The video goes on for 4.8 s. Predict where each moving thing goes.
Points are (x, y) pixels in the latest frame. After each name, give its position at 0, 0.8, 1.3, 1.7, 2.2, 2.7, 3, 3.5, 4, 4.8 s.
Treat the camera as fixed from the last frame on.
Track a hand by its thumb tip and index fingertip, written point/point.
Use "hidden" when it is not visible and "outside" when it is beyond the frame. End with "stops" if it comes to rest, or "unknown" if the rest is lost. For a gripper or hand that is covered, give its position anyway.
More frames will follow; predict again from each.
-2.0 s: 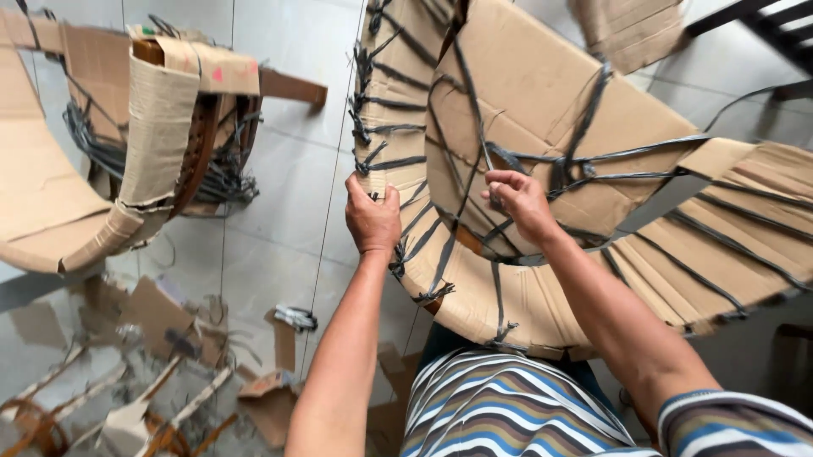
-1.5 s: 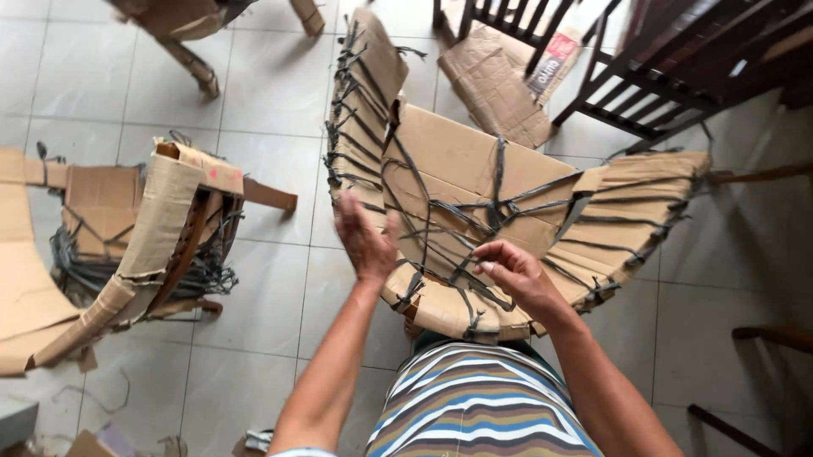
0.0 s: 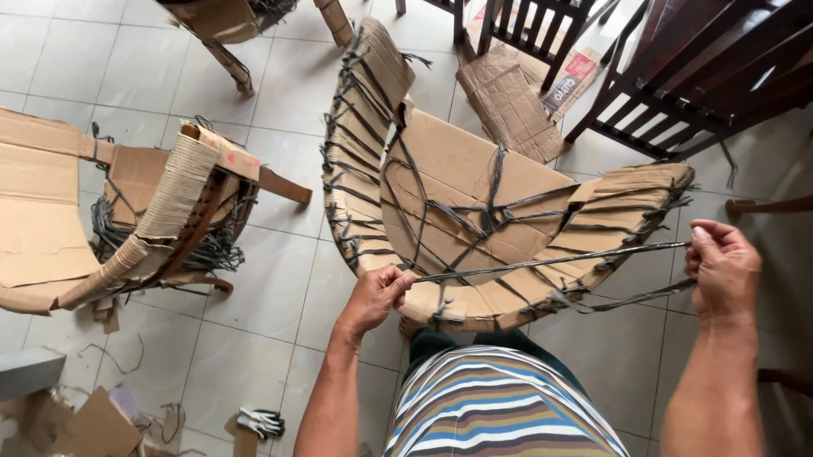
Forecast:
dark gray plastic twine: (559, 260) (511, 288) (499, 273) (497, 240) (495, 280) (482, 290) (479, 288) (475, 270) (481, 289) (482, 304)
left hand: (413, 275)/(405, 292) (495, 288)/(491, 279) (460, 306)/(456, 304) (471, 361)/(471, 361) (484, 357)/(483, 359) (497, 358)/(493, 363) (503, 361)/(497, 366) (484, 353)/(480, 366) (474, 341)/(475, 331) (481, 314)/(471, 307)
right hand: (696, 230)/(694, 226) (532, 293)/(515, 287) (538, 247)/(539, 248) (501, 240)/(502, 238) (497, 268)/(502, 273) (483, 283)/(485, 289) (477, 275)/(479, 280) (479, 264)/(479, 264) (496, 298)/(493, 294) (492, 326)/(489, 327)

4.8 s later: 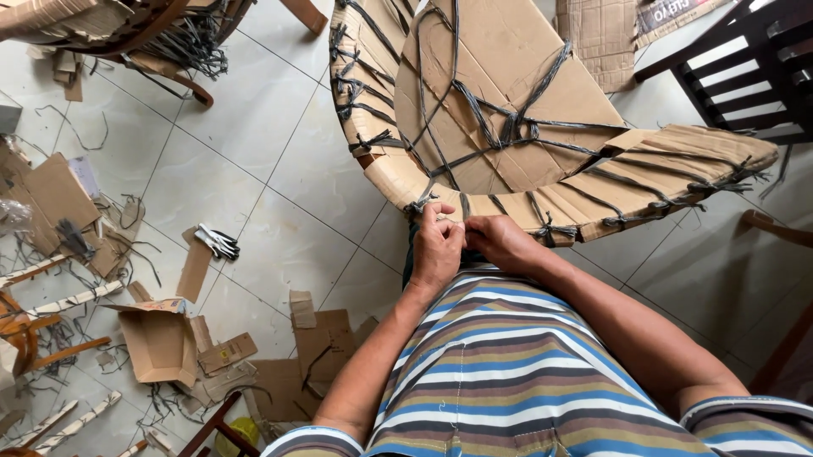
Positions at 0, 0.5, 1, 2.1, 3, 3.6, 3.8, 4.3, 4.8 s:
dark gray plastic twine: (465, 213) (463, 217) (468, 219) (494, 220) (473, 212) (464, 223) (465, 225) (468, 232) (474, 228)
left hand: (459, 223)/(453, 213) (461, 233)/(468, 233) (462, 225)/(466, 229) (477, 222)/(485, 224) (469, 210)/(478, 235) (453, 222)/(467, 222) (453, 224)/(467, 221) (453, 228)/(464, 226) (466, 230)/(467, 230)
right hand: (465, 239)/(462, 239) (465, 229)/(461, 225) (496, 230)/(492, 219) (634, 39)/(684, 15) (478, 215)/(475, 211) (473, 216)/(471, 215) (472, 216)/(473, 213) (478, 215)/(481, 213) (501, 194)/(498, 193)

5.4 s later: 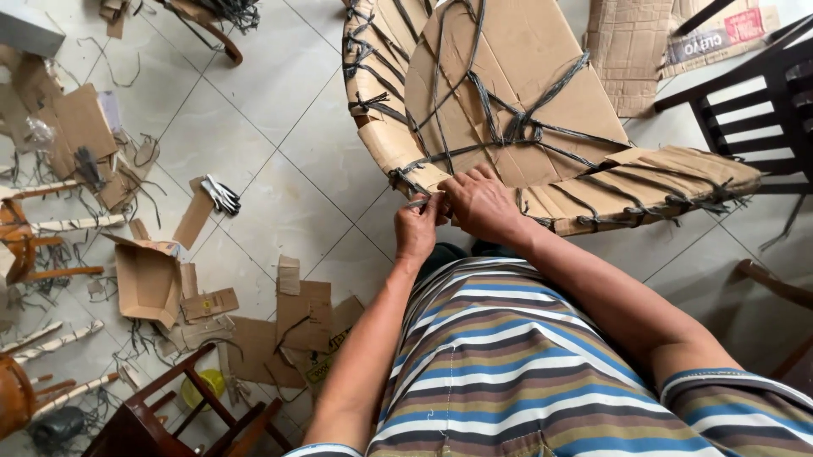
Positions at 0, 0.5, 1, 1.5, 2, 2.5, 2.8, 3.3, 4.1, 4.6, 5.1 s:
left hand: (439, 192)/(445, 203) (437, 186)/(443, 199) (434, 185)/(441, 202) (428, 179)/(434, 197) (422, 177)/(428, 194) (418, 182)/(427, 193) (419, 183)/(417, 182) (445, 210)/(435, 210) (444, 192)/(456, 218) (446, 204)/(452, 227) (434, 216)/(434, 232)
right hand: (451, 204)/(448, 192) (452, 202)/(455, 197) (444, 181)/(447, 184) (438, 206)/(438, 187) (435, 204)/(435, 183) (433, 205)/(439, 200) (442, 211)/(447, 210) (441, 201)/(448, 204) (442, 196)/(450, 200) (443, 198)/(453, 198) (459, 187)/(469, 191)

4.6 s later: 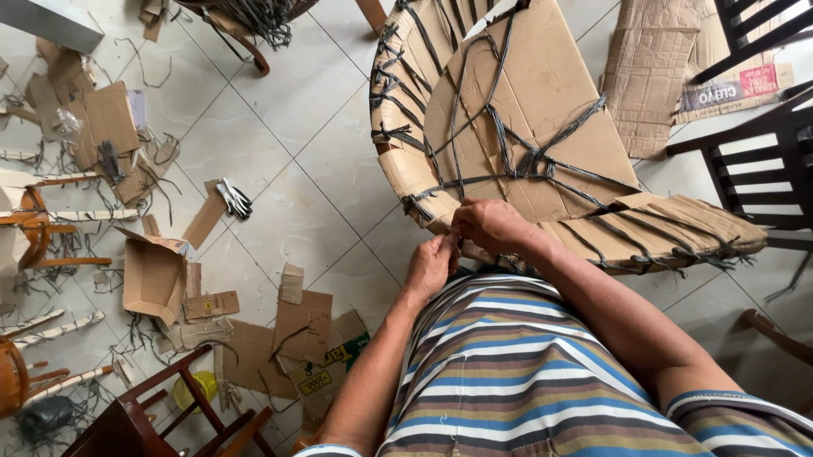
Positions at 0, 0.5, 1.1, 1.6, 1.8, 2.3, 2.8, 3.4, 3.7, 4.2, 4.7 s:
dark gray plastic twine: (455, 239) (455, 234) (456, 235) (464, 232) (468, 229) (457, 230) (451, 227) stops
left hand: (455, 235)/(460, 257) (443, 246)/(441, 261) (445, 251)/(446, 239) (452, 258)/(450, 262) (459, 242)/(465, 245) (469, 230)/(467, 230) (464, 227)/(465, 228) (455, 222)/(454, 220) (449, 219)/(440, 213) (454, 229)/(439, 210) (453, 236)/(445, 208)
right hand: (454, 230)/(463, 230) (469, 220)/(478, 223) (469, 220)/(477, 223) (478, 220)/(486, 224) (483, 220)/(491, 226) (461, 231)/(473, 232) (462, 214)/(452, 210) (458, 227)/(458, 223) (459, 228)/(461, 222) (459, 226)/(458, 220) (458, 238)/(458, 230)

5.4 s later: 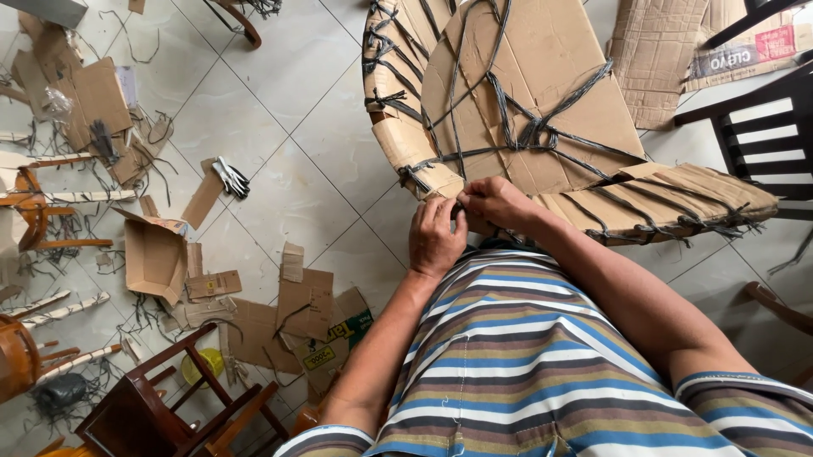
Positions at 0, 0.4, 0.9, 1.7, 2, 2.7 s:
left hand: (460, 210)/(456, 200) (460, 208)/(454, 202) (455, 213)/(451, 213) (451, 237)/(447, 246) (454, 263)/(450, 270) (342, 262)/(346, 265)
right hand: (459, 202)/(463, 210) (460, 201)/(465, 208) (461, 203)/(465, 206) (491, 171)/(490, 173) (532, 161)/(530, 161) (597, 229)/(602, 221)

